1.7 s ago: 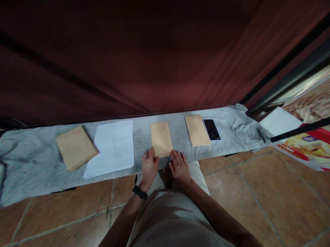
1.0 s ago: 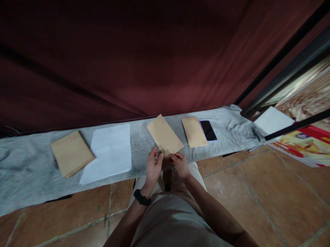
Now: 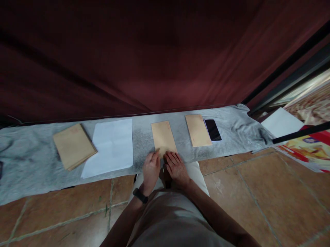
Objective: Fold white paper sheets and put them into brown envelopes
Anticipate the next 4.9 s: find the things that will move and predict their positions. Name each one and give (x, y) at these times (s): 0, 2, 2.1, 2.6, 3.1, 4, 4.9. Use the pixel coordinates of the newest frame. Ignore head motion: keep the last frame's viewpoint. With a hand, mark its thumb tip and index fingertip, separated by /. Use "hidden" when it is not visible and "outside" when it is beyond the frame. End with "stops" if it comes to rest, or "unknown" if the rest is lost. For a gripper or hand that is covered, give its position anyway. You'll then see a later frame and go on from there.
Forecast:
brown envelope: (163, 139) (183, 130) (189, 129) (197, 129) stops
left hand: (159, 158)/(160, 151) (185, 149)/(184, 150) (189, 147)/(188, 148) (194, 144)/(193, 141) (194, 143)/(192, 141) (192, 145)/(191, 141) (128, 169)/(121, 160)
right hand: (167, 165)/(164, 156) (198, 145)/(197, 143) (203, 143)/(203, 143) (211, 142)/(213, 144) (210, 142)/(211, 144) (209, 143)/(210, 145) (178, 156)/(175, 156)

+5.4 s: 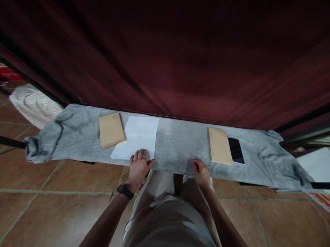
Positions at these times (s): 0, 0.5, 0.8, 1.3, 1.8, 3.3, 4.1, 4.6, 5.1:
white paper sheet: (139, 138) (139, 137) (139, 137) (172, 151) (184, 152) (181, 146) stops
left hand: (152, 160)/(146, 152) (152, 158)/(150, 153) (150, 155)/(152, 154) (189, 171)/(193, 170) (172, 157)/(172, 152) (165, 146)/(164, 141) (178, 140)/(179, 132) (173, 138)/(170, 130) (178, 158)/(181, 148)

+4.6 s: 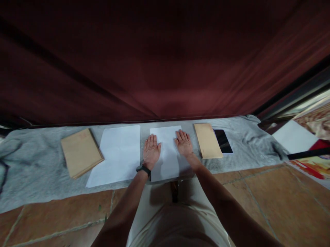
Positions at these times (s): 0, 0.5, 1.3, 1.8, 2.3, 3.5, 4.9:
left hand: (159, 144)/(155, 136) (168, 166)/(170, 154) (159, 172)/(157, 159) (167, 177)/(170, 167) (167, 175)/(170, 165) (163, 166)/(159, 155) (164, 140)/(162, 133)
right hand: (176, 140)/(177, 132) (167, 160)/(166, 151) (183, 162)/(184, 152) (180, 166)/(179, 157) (173, 163)/(171, 153) (180, 163)/(182, 153) (169, 136)/(168, 129)

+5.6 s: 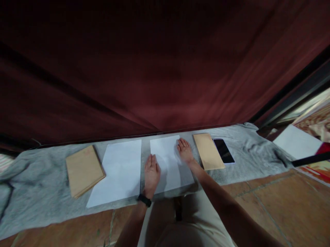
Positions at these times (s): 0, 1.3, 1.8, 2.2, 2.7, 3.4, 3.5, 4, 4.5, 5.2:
white paper sheet: (169, 162) (174, 170) (173, 177) (172, 171) (173, 170) (171, 162) (171, 161) (171, 158) (170, 157) (170, 155)
left hand: (156, 165)/(155, 156) (157, 187)/(154, 182) (153, 203)/(162, 189) (152, 192)/(163, 182) (152, 196)/(167, 183) (159, 174)/(159, 172) (159, 171)/(158, 170) (157, 165)/(156, 167) (156, 162)/(154, 164) (155, 157)/(153, 159)
right hand: (179, 148)/(178, 141) (194, 182)/(193, 170) (196, 190)/(192, 187) unknown

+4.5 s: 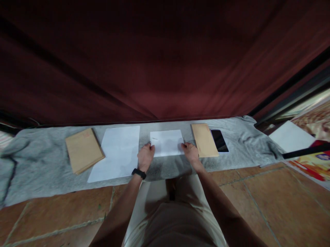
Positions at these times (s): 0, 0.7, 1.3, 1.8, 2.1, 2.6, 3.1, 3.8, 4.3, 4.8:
left hand: (153, 147)/(151, 149) (153, 143)/(150, 145) (153, 139)/(149, 141) (153, 138)/(150, 141) (153, 138)/(150, 141) (153, 138)/(150, 140) (152, 138)/(149, 139) (166, 148)/(163, 141) (160, 149)/(156, 141) (161, 149)/(156, 141)
right hand: (182, 145)/(184, 149) (181, 140)/(184, 143) (181, 137)/(184, 140) (181, 136)/(184, 139) (181, 136)/(185, 136) (174, 142)/(175, 133) (168, 145)/(170, 138) (170, 145)/(171, 138) (177, 143)/(181, 136) (164, 140)/(165, 134)

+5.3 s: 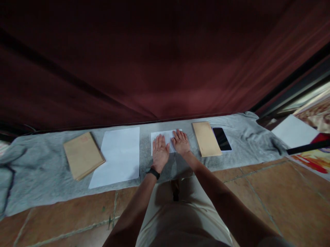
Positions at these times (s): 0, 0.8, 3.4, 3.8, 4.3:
white paper sheet: (168, 141) (166, 142) (168, 152) stops
left hand: (167, 145)/(163, 137) (158, 142)/(152, 136) (157, 160)/(157, 152) (162, 167)/(162, 157) (170, 178)/(170, 166)
right hand: (173, 139)/(174, 132) (174, 139)/(176, 132) (182, 162)/(176, 157) (168, 160)/(161, 155) (161, 152)/(157, 146)

